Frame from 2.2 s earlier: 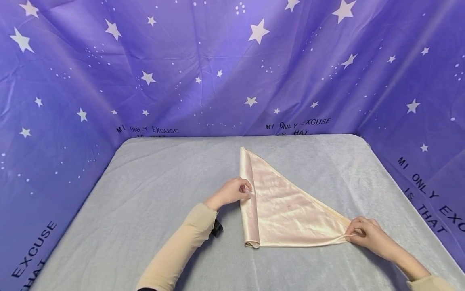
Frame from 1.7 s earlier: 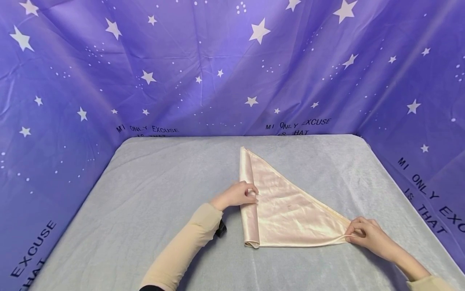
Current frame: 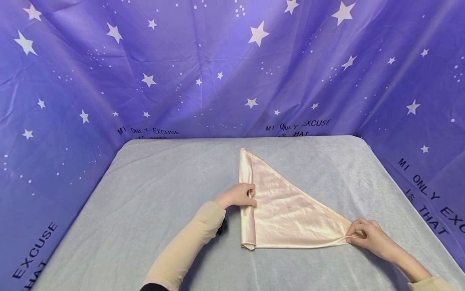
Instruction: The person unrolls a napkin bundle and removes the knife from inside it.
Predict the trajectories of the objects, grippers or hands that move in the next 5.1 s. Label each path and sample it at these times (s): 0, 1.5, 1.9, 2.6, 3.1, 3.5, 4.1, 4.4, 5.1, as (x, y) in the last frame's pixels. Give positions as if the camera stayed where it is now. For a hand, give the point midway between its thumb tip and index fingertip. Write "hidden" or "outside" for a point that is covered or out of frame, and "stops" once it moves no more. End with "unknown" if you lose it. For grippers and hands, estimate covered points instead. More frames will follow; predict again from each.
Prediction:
left hand: (257, 202) (239, 200) (235, 199) (234, 199) (238, 197) (243, 201) (246, 206) (245, 207) (242, 204)

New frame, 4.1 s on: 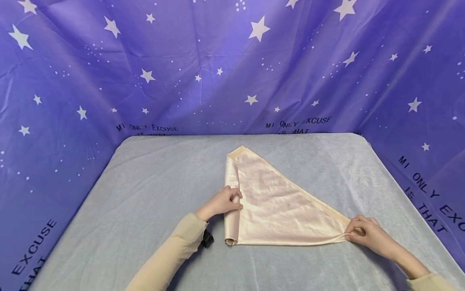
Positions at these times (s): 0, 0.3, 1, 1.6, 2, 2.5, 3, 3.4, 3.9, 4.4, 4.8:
left hand: (245, 203) (245, 204) (242, 202) (233, 198) (225, 199) (220, 200) (218, 201) (217, 201) (218, 197) (225, 203) (228, 208)

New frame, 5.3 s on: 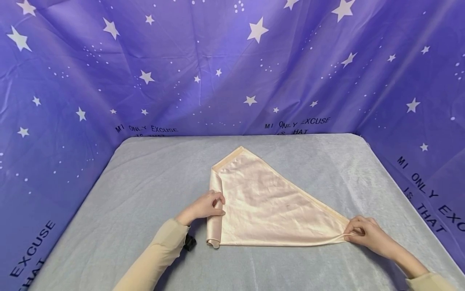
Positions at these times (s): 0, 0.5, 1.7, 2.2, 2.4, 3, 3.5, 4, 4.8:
left hand: (227, 210) (223, 209) (209, 204) (203, 206) (202, 206) (200, 205) (206, 203) (211, 209) (212, 211)

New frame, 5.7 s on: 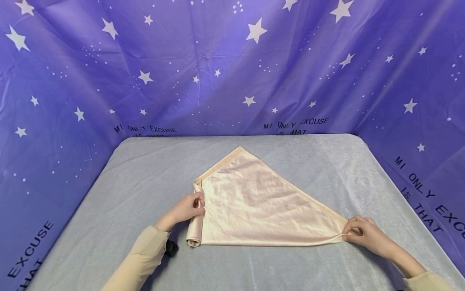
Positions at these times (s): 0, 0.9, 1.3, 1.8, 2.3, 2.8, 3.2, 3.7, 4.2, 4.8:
gold knife with green handle: (202, 184) (194, 189) (192, 191) (191, 193) (191, 193) (191, 193) (191, 195) (191, 196) (190, 197) (187, 197)
left hand: (205, 209) (191, 207) (187, 208) (187, 208) (191, 210) (196, 215) (197, 219) (193, 220) (192, 218) (184, 215)

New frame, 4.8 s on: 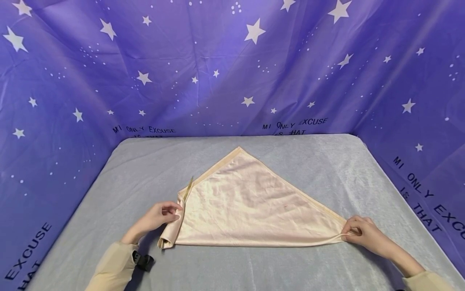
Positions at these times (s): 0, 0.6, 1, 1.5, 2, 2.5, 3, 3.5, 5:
gold knife with green handle: (186, 198) (173, 200) (172, 202) (173, 205) (173, 206) (173, 206) (173, 206) (173, 207) (167, 208)
left hand: (182, 215) (170, 214) (170, 215) (170, 216) (168, 215) (171, 223) (173, 228) (173, 231) (161, 227)

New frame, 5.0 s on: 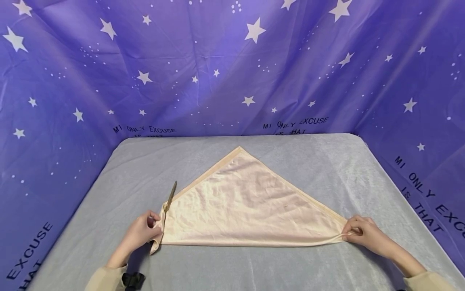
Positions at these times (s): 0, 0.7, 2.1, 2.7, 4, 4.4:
left hand: (161, 227) (153, 226) (156, 243) (152, 239) (128, 230) (125, 232)

